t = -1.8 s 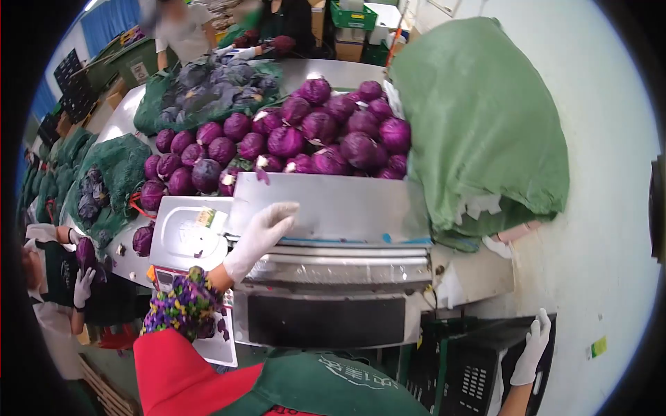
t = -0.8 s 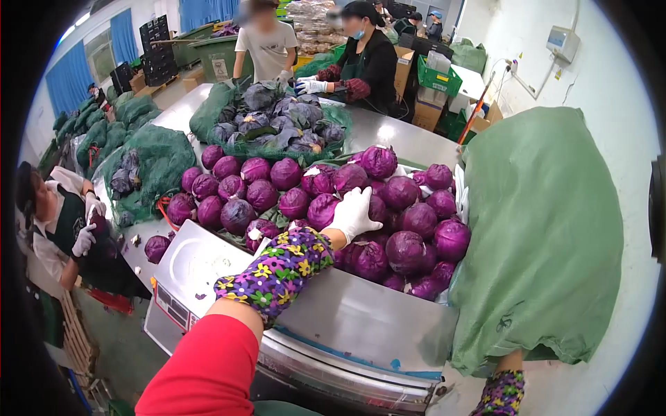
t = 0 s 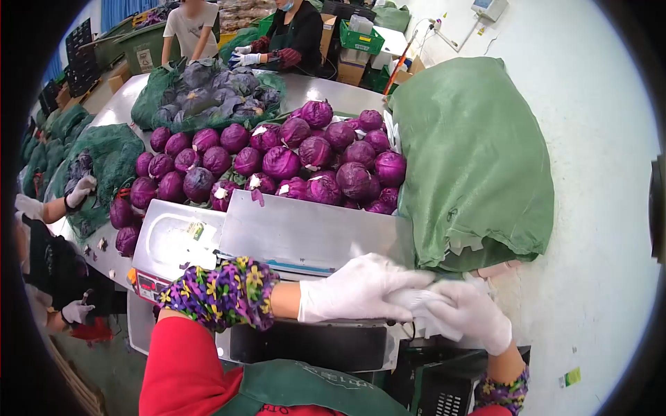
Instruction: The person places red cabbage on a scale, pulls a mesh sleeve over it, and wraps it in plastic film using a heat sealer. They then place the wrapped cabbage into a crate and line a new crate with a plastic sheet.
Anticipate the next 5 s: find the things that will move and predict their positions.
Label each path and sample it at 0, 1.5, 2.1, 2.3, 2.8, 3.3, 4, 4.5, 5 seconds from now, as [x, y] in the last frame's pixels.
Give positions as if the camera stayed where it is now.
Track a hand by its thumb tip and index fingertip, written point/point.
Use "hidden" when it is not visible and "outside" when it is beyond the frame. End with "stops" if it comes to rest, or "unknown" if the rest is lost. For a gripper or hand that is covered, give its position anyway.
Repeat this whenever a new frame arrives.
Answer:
red cabbage: [315, 152] [319, 159] [291, 166] [264, 235] [302, 342] [283, 364] [219, 311] [179, 228] [167, 237]
white foam mesh sleeve: [425, 307] [320, 156] [288, 178] [267, 252] [321, 344] [290, 371] [230, 315] [183, 234] [169, 242]
left hand: [402, 301]/[416, 267] [298, 147]/[304, 152] [254, 146]/[284, 146] [228, 211]/[265, 211] [275, 318]/[302, 313] [249, 305]/[299, 326] [155, 298]/[173, 285] [163, 223]/[165, 220] [100, 256]/[106, 247]
right hand: [435, 303]/[434, 297] [332, 141]/[339, 149] [331, 158]/[333, 163] [307, 220]/[304, 228] [338, 301]/[318, 308] [331, 378]/[302, 369] [236, 292]/[219, 287] [184, 211]/[189, 206] [175, 207]/[192, 195]

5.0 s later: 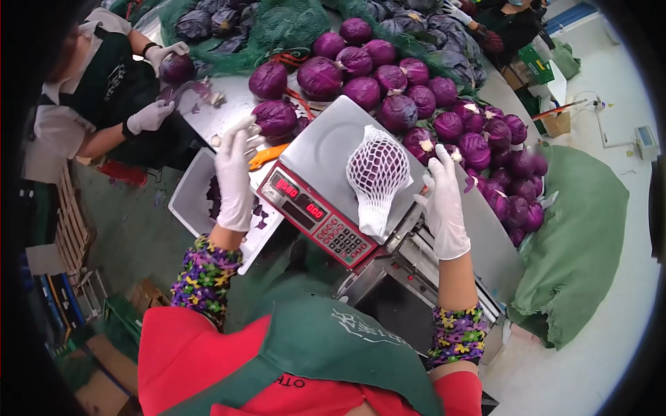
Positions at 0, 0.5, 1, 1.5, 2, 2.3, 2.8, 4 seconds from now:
red cabbage: [378, 166] [484, 217] [499, 264] [491, 261] [491, 261] [491, 261] [457, 329] [394, 337]
white foam mesh sleeve: [378, 175] [475, 224] [488, 260] [479, 255] [479, 255] [479, 255] [444, 324] [388, 331]
clear plastic film: [461, 284] [461, 284] [461, 284] [461, 284] [491, 314] [514, 263] [472, 322] [399, 340]
left hand: [249, 132]/[260, 122] [492, 218]/[482, 190] [518, 256]/[516, 246] [427, 249]/[454, 244] [464, 282]/[460, 283] [486, 275]/[521, 237] [485, 322]/[463, 321] [371, 333]/[365, 332]
right hand: [431, 157]/[435, 146] [499, 230]/[501, 209] [512, 275]/[502, 266] [502, 313]/[511, 298] [510, 333]/[509, 335] [524, 274]/[529, 262] [468, 357]/[467, 321] [409, 361]/[406, 362]

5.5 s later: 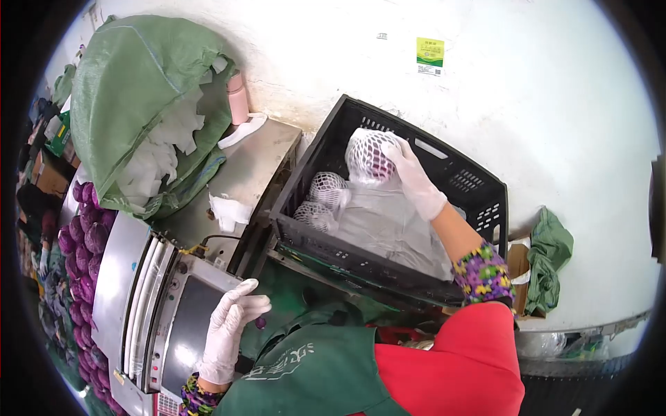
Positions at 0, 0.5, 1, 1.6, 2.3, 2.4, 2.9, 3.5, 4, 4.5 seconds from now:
red cabbage: outside outside outside outside [119, 393] [118, 393] [119, 395] [119, 395] [124, 384] outside
white foam mesh sleeve: hidden hidden hidden hidden hidden hidden [118, 327] outside [118, 384] outside
left hand: [238, 307]/[252, 284] [191, 348]/[200, 335] outside unknown
right hand: [384, 146]/[383, 135] [343, 155]/[358, 137] [255, 89]/[266, 67] [140, 215]/[126, 200] [159, 149]/[162, 144] [159, 154]/[157, 152] [114, 334]/[110, 320] [132, 413]/[133, 409] [99, 372]/[101, 363] [118, 414]/outside

